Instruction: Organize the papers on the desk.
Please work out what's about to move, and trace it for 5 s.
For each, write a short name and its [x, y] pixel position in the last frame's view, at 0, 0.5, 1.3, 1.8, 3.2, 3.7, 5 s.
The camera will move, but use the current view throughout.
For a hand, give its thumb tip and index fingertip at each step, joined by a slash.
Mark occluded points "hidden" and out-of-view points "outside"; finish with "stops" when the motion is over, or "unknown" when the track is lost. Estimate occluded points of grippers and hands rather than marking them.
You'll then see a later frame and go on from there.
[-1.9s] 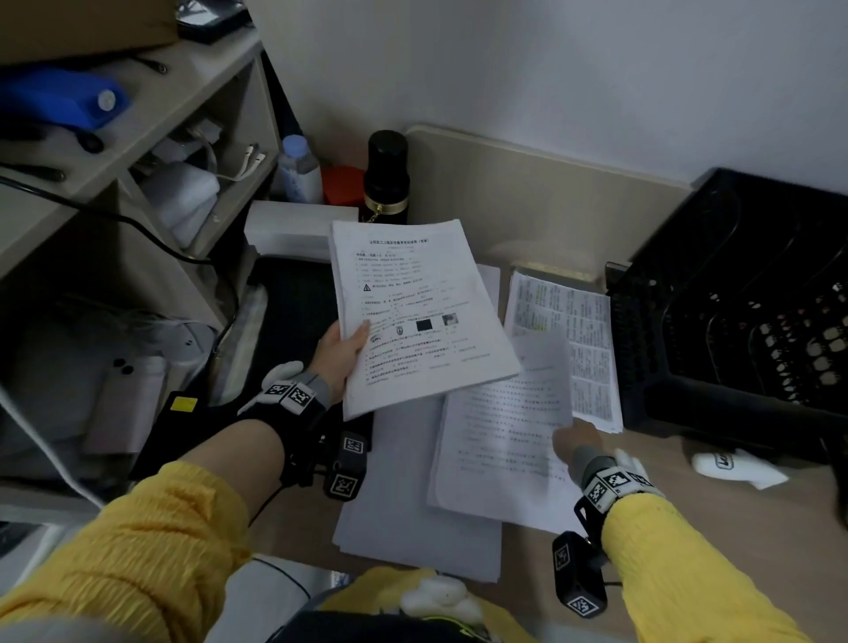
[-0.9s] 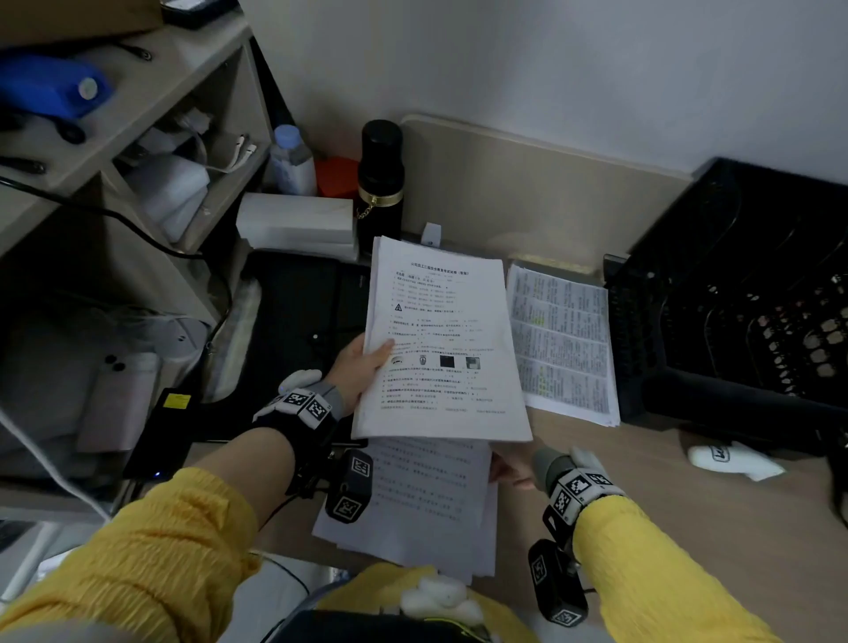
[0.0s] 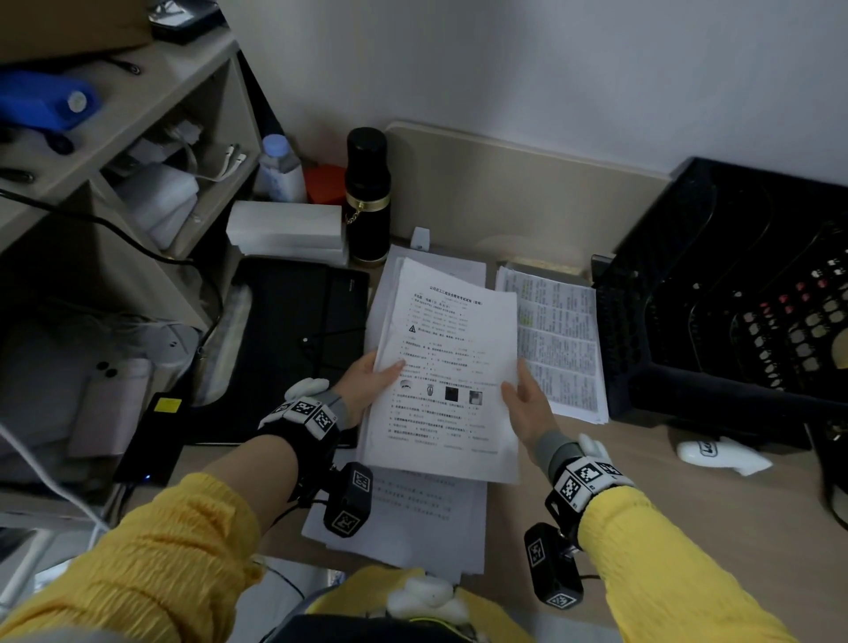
exam worksheets with small pictures: [448, 373] [448, 375] [477, 367] [479, 387] [520, 363] [541, 343] [580, 320]
document with bold bracketed headings: hidden hidden [398, 343] [403, 354] [425, 364] [436, 366] [440, 369]
left hand: [405, 363]/[405, 354] [406, 364]/[404, 352] [387, 337]/[396, 342] [386, 345]/[396, 355] [397, 340]/[404, 348] stops
right hand: [501, 381]/[515, 354] [508, 383]/[512, 348] [538, 391]/[530, 387] [528, 392]/[536, 392] [578, 381]/[579, 379] [593, 365]/[595, 363] [484, 365]/[495, 337]

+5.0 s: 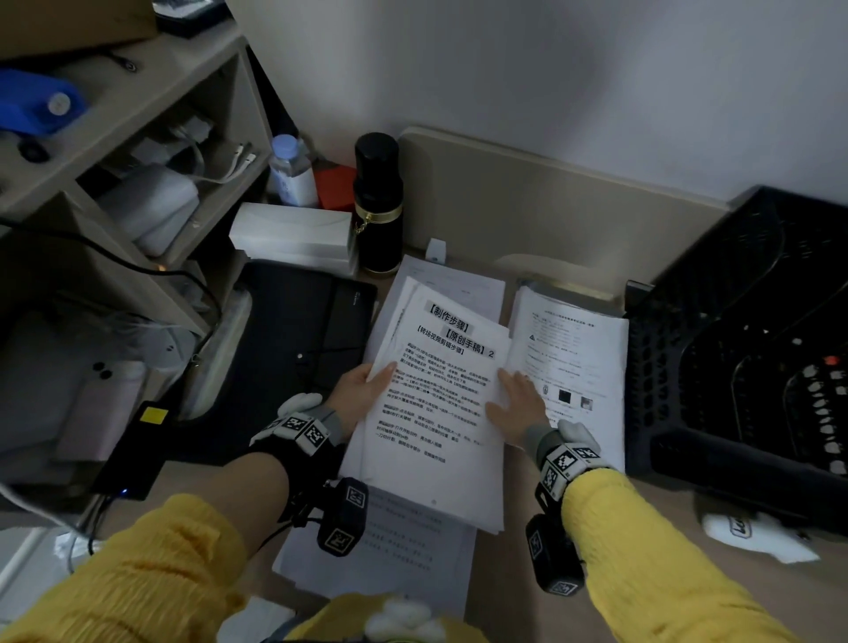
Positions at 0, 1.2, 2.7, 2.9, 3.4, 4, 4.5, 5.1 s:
document with bold bracketed headings: [437, 402] [550, 489] [536, 560] stops
paper with dense text columns: hidden [424, 413] [474, 408] [479, 397] [508, 382] [562, 371] [560, 364] [567, 365]
left hand: [396, 366]/[400, 370] [384, 379]/[395, 399] [422, 373]/[436, 386] [426, 362]/[436, 369] [433, 358]/[443, 357] [433, 358]/[434, 357] [421, 361]/[421, 363] [415, 363]/[415, 364]
right hand: [487, 401]/[504, 369] [628, 495]/[617, 486] [565, 450]/[542, 466] [530, 444]/[514, 458] [573, 434]/[566, 422] [602, 419]/[633, 400] [537, 434]/[550, 402] [519, 449]/[543, 402]

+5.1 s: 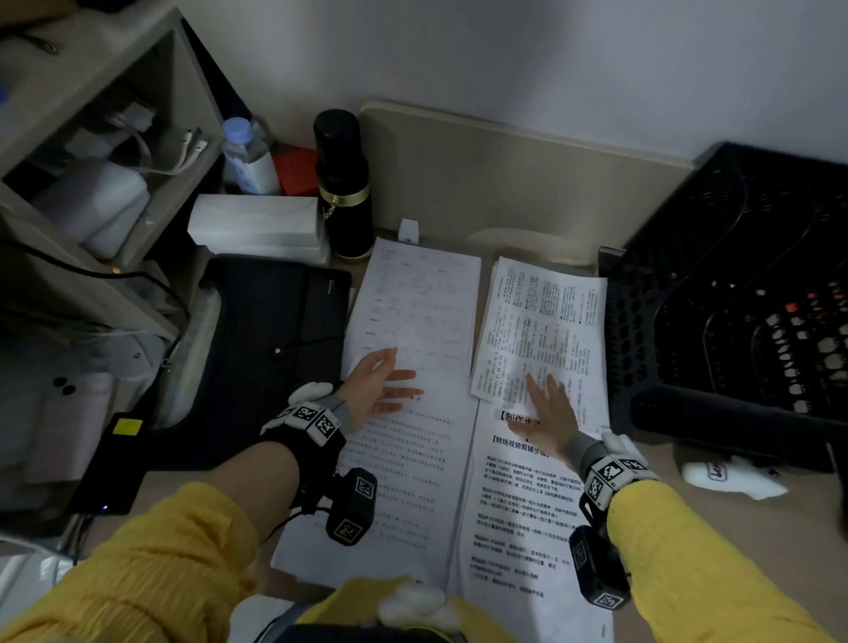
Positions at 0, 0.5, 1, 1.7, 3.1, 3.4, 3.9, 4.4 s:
stack of faintly printed forms: [417, 305] [417, 305] [417, 305] [417, 305] [417, 290] [437, 259] [436, 293] [433, 324]
left hand: [397, 348]/[398, 349] [395, 374]/[400, 376] [369, 377]/[375, 379] [369, 320]/[376, 323] [376, 307]/[376, 307] [386, 284]/[356, 269] [385, 297]/[385, 273] [377, 349]/[385, 344]
right hand: [508, 422]/[528, 374] [517, 489]/[522, 471] [519, 490]/[525, 501] [484, 381]/[484, 371] [447, 325]/[443, 304] [477, 293]/[472, 283] [466, 343]/[472, 321] [453, 389]/[462, 370]

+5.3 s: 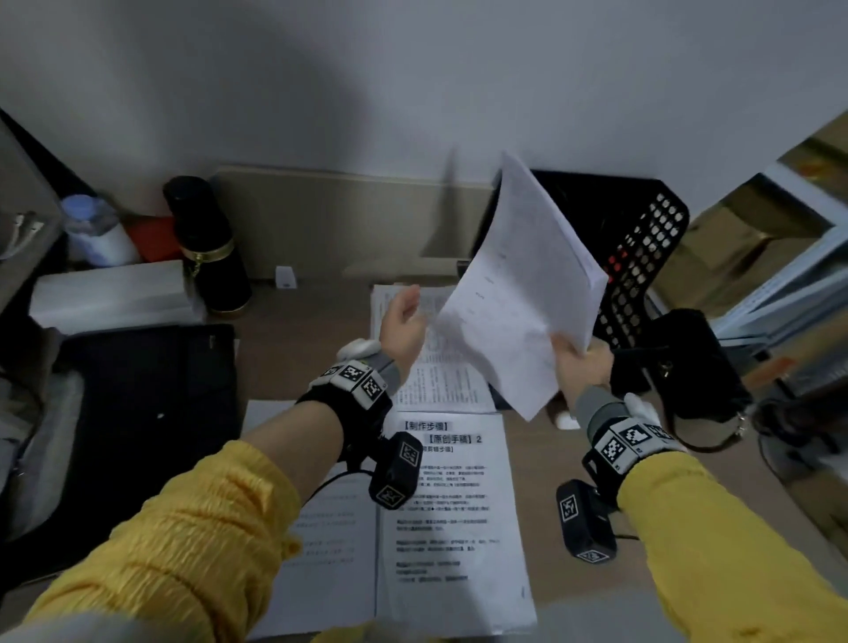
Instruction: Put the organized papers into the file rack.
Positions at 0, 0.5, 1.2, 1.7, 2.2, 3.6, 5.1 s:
paper with dense text columns: [431, 355] [431, 355] [431, 355] [431, 355] [431, 355] [394, 312] [427, 330]
stack of faintly printed forms: [523, 285] [588, 268] [551, 224] [535, 264] stops
left hand: [424, 316]/[418, 290] [477, 322]/[476, 298] [442, 314]/[441, 294] [414, 343]/[413, 328] [387, 366]/[388, 374] [373, 283]/[371, 283] [392, 341]/[391, 339]
right hand: [555, 334]/[552, 343] [622, 313]/[611, 305] [553, 298]/[541, 296] [527, 331]/[545, 313] [469, 380]/[455, 371] [468, 338]/[463, 356] [445, 355]/[453, 348]

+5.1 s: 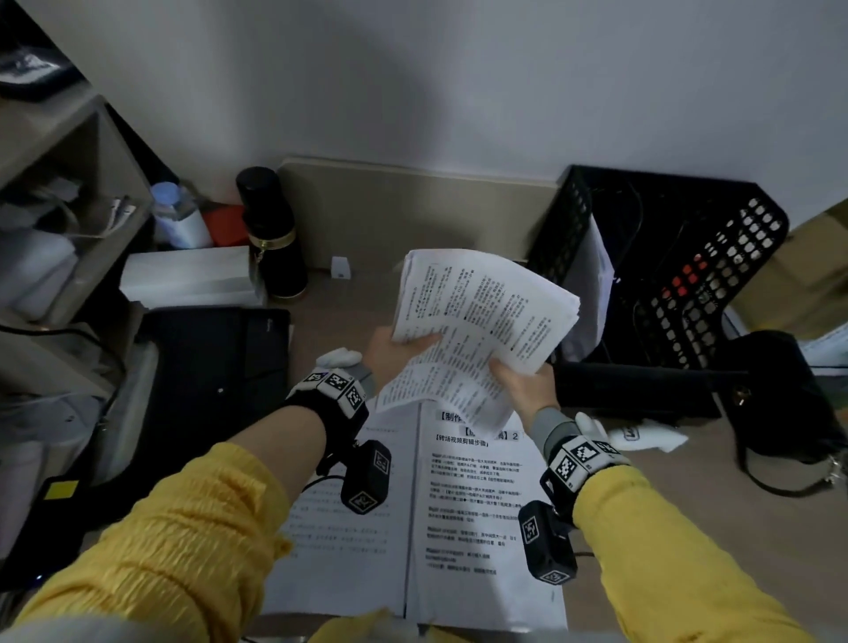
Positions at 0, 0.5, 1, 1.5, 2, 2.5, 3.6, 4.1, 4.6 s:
document with bold bracketed headings: [484, 510] [484, 510] [484, 510] [484, 510] [484, 510] [484, 510] [488, 467] [502, 358] [562, 373]
paper with dense text columns: [474, 331] [618, 373] [827, 308] [715, 229] [644, 255] [639, 267] stops
left hand: [438, 340]/[437, 337] [565, 349]/[563, 340] [583, 348]/[584, 330] [564, 324]/[566, 315] [525, 321]/[530, 312] [471, 355]/[467, 344] [435, 407]/[413, 394] [469, 370]/[469, 350] [530, 361]/[529, 354]
right hand: [490, 359]/[500, 353] [639, 410]/[650, 407] [817, 364]/[832, 373] [719, 275]/[708, 291] [627, 329]/[621, 320] [606, 362]/[632, 335] [515, 422]/[519, 416] [537, 359]/[538, 347] [592, 400]/[606, 393]

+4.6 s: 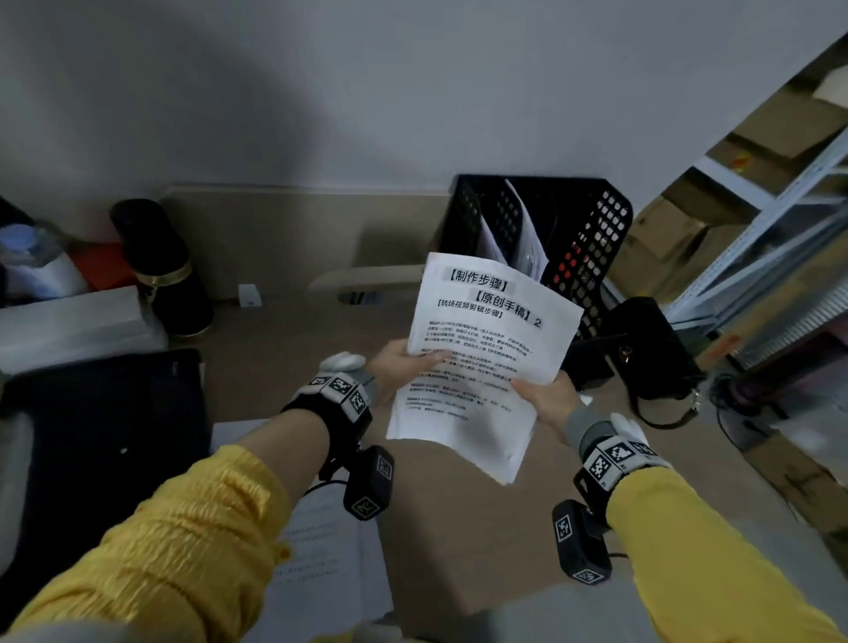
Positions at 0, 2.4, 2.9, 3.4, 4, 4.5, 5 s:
white document with plain paragraphs: [315, 537] [315, 537] [299, 524] [309, 492] [413, 326] [442, 344] [478, 358]
document with bold bracketed headings: [480, 361] [559, 269] stops
right hand: [508, 379]/[520, 371] [439, 385]/[437, 386] [340, 448]/[352, 447] [335, 424]/[342, 430] [452, 322]/[449, 319] [465, 351]/[467, 343] [514, 364]/[520, 355]

